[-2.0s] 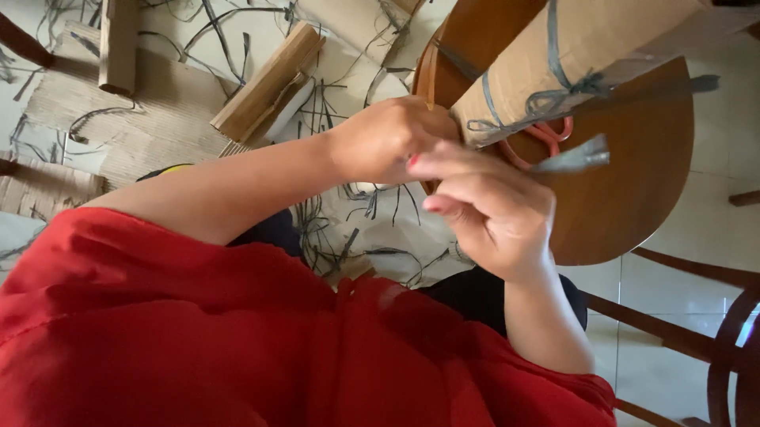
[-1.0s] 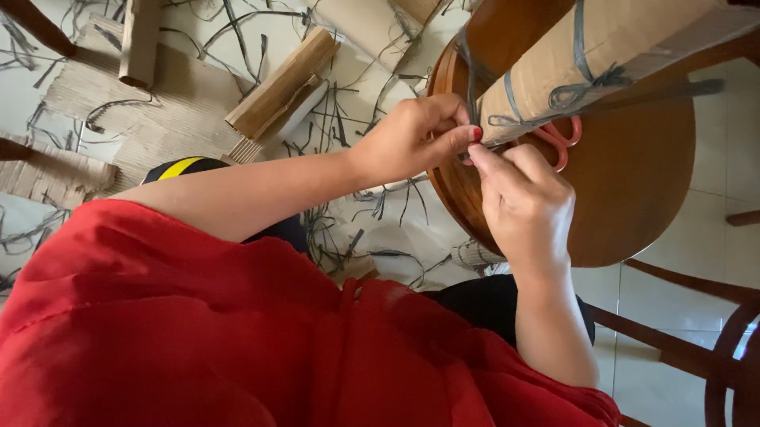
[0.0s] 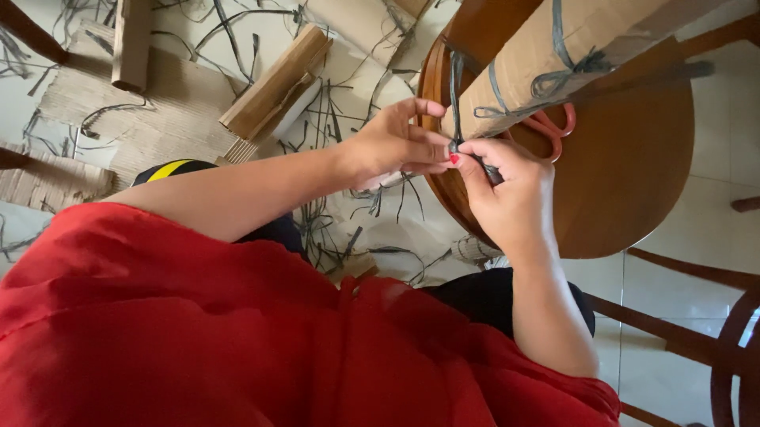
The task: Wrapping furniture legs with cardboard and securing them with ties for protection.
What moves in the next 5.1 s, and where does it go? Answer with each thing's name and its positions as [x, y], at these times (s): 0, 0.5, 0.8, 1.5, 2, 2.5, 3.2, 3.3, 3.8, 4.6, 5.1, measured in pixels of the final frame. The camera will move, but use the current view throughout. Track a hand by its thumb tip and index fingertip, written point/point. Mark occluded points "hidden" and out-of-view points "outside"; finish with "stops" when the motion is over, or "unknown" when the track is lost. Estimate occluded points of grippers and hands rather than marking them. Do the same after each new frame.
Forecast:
grey plastic tie strip: [456, 142] [470, 150] [474, 153] [470, 147] [470, 151] [474, 153] [474, 130] [470, 128] [466, 128] [468, 132] [470, 139]
left hand: [448, 152]/[440, 111] [444, 137]/[441, 109] [445, 156]/[454, 143] [449, 153]/[450, 159] [446, 146]/[459, 156] [442, 143]/[452, 162] [439, 134]/[440, 146] [436, 130]/[433, 144] [441, 136]/[430, 148] [443, 145]/[441, 152] [439, 144]/[443, 149]
right hand: [452, 155]/[456, 153] [508, 164]/[520, 151] [521, 182]/[532, 153] [494, 183]/[493, 174] [464, 210]/[471, 216] [561, 146]/[545, 157] [580, 118]/[576, 110] [573, 120]/[577, 107] [550, 155]/[570, 101] [518, 130]/[523, 120] [550, 148]/[567, 104]

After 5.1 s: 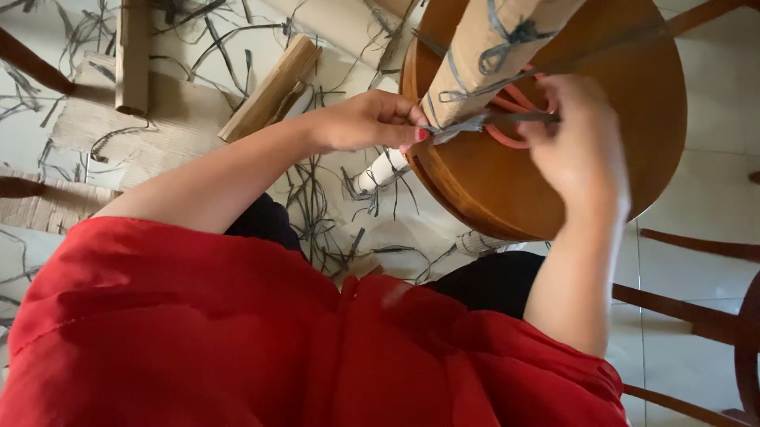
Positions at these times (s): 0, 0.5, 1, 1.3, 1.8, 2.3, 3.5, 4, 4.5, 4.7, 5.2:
wooden chair with round seat: [546, 101] [546, 101] [546, 101] [546, 101] [546, 101] [546, 101] [565, 111] [586, 89] [589, 86] [579, 84] [560, 83]
red-handled scissors: [511, 101] [525, 107] [563, 126] [579, 253] [341, 193] [331, 170] [426, 211] stops
left hand: [416, 138]/[422, 143] [420, 133]/[430, 128] [401, 109]/[410, 87] [380, 116]/[393, 90] [307, 90]/[293, 83] [326, 108]/[316, 100] [426, 22]/[439, 68] [453, 35]/[452, 70] [469, 69]/[451, 105] [460, 87]/[446, 120] [452, 113]/[450, 142]
right hand: [529, 131]/[539, 87] [519, 125]/[528, 109] [553, 130]/[559, 95] [612, 261]/[576, 203] [353, 208]/[360, 212] [339, 201]/[340, 193] [420, 192]/[438, 182] [511, 204]/[488, 173] [580, 205]/[557, 174] [597, 208]/[571, 174] [620, 201]/[589, 171]

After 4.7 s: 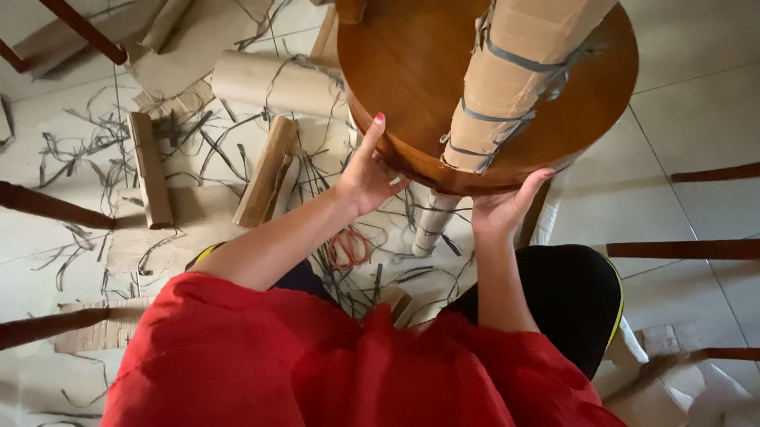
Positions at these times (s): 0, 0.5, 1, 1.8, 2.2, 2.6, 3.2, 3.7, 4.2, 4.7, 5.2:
wooden chair with round seat: [487, 62] [469, 69] [448, 81] [453, 92] [471, 76] [472, 43] [455, 52] [433, 63] [423, 88] [423, 91] [433, 67]
left hand: [377, 112]/[398, 139] [383, 135]/[408, 157] [391, 157]/[411, 173] [412, 154]/[424, 164] [403, 129]/[411, 159] [351, 37]/[362, 78] [364, 83]/[362, 115] [344, 118]/[353, 147] [359, 143]/[371, 161] [380, 143]/[388, 163] [357, 181]/[348, 194]
right hand: [559, 163]/[534, 140] [577, 149]/[552, 130] [571, 164]/[548, 145] [577, 165]/[571, 150] [498, 147]/[593, 156] [501, 126]/[545, 125] [559, 100]/[591, 94] [526, 99]/[558, 94] [541, 86]/[577, 76] [529, 106]/[583, 102] [423, 189]/[436, 193]

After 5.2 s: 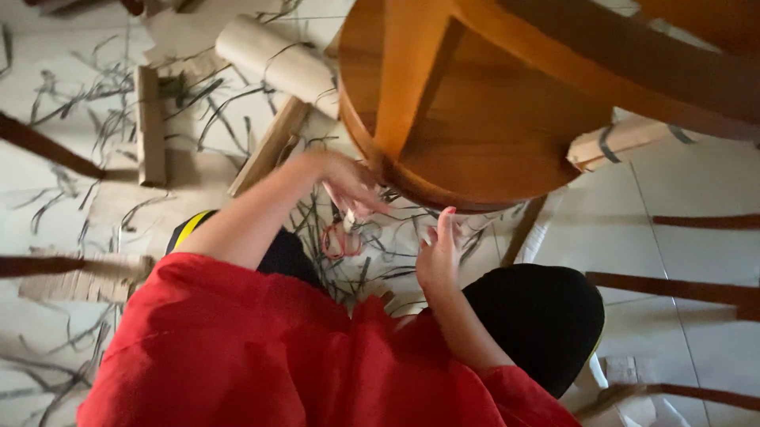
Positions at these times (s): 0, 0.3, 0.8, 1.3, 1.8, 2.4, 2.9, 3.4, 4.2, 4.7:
wooden chair with round seat: [475, 95] [475, 95] [494, 90] [512, 99] [507, 88] [523, 83] [523, 106] stops
curled cardboard piece: [596, 372] [596, 372] [596, 372] [596, 372] [596, 372] [596, 372] [596, 372] [596, 372] [596, 372] [587, 298]
left hand: [384, 191]/[370, 201] [380, 150]/[342, 107] [419, 168]/[427, 131] [433, 227]/[463, 174] [394, 101]/[371, 115] [451, 176]/[446, 172] [393, 273]/[390, 251] [401, 258]/[405, 239] [369, 242]/[372, 236] [310, 215]/[303, 207]
right hand: [445, 209]/[454, 214] [481, 204]/[455, 182] [527, 197]/[494, 175] [577, 194]/[537, 178] [470, 186]/[474, 191] [518, 175]/[522, 187] [411, 216]/[407, 209] [502, 302]/[498, 297] [525, 342]/[534, 342] [557, 331]/[561, 339]

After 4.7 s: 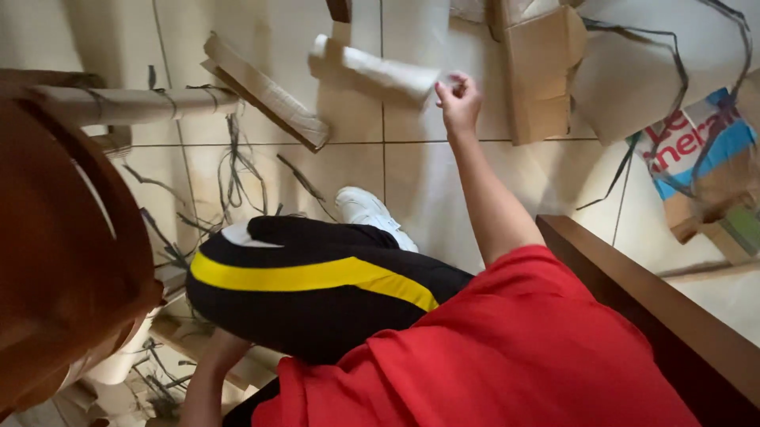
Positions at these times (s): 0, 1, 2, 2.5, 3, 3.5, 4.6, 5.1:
curled cardboard piece: [375, 71] [328, 88] hidden outside outside outside stops
left hand: [255, 341]/[252, 339] [221, 334]/[215, 308] outside outside outside outside/[141, 386] [152, 417]/[141, 397] [175, 361]/[150, 340]
right hand: [438, 85]/[455, 76] [398, 88]/[392, 71] outside outside outside [156, 398]/[121, 357] [287, 279]/[299, 265] [199, 326]/[191, 322]

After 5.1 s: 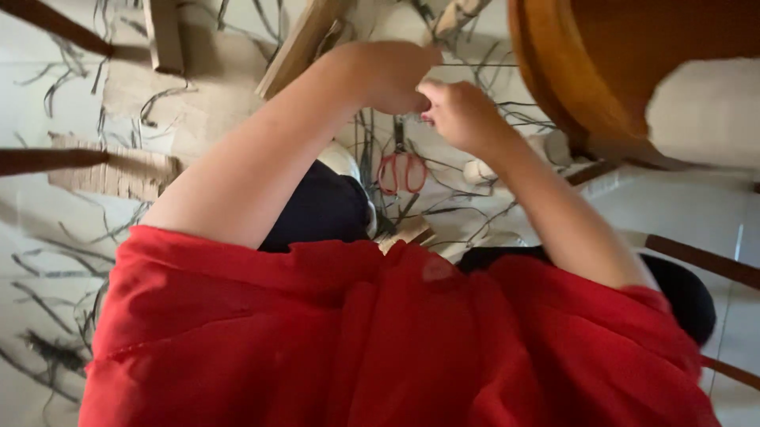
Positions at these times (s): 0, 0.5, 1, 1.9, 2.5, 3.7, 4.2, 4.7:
curled cardboard piece: [710, 113] [710, 113] outside outside outside outside outside outside
grey plastic tie strip: [425, 104] [657, 133] outside hidden hidden outside outside outside
left hand: [418, 110]/[428, 67] [618, 73]/[657, 52] outside outside outside outside unknown
right hand: [428, 115]/[419, 95] [676, 179]/[682, 136] outside outside outside outside outside outside

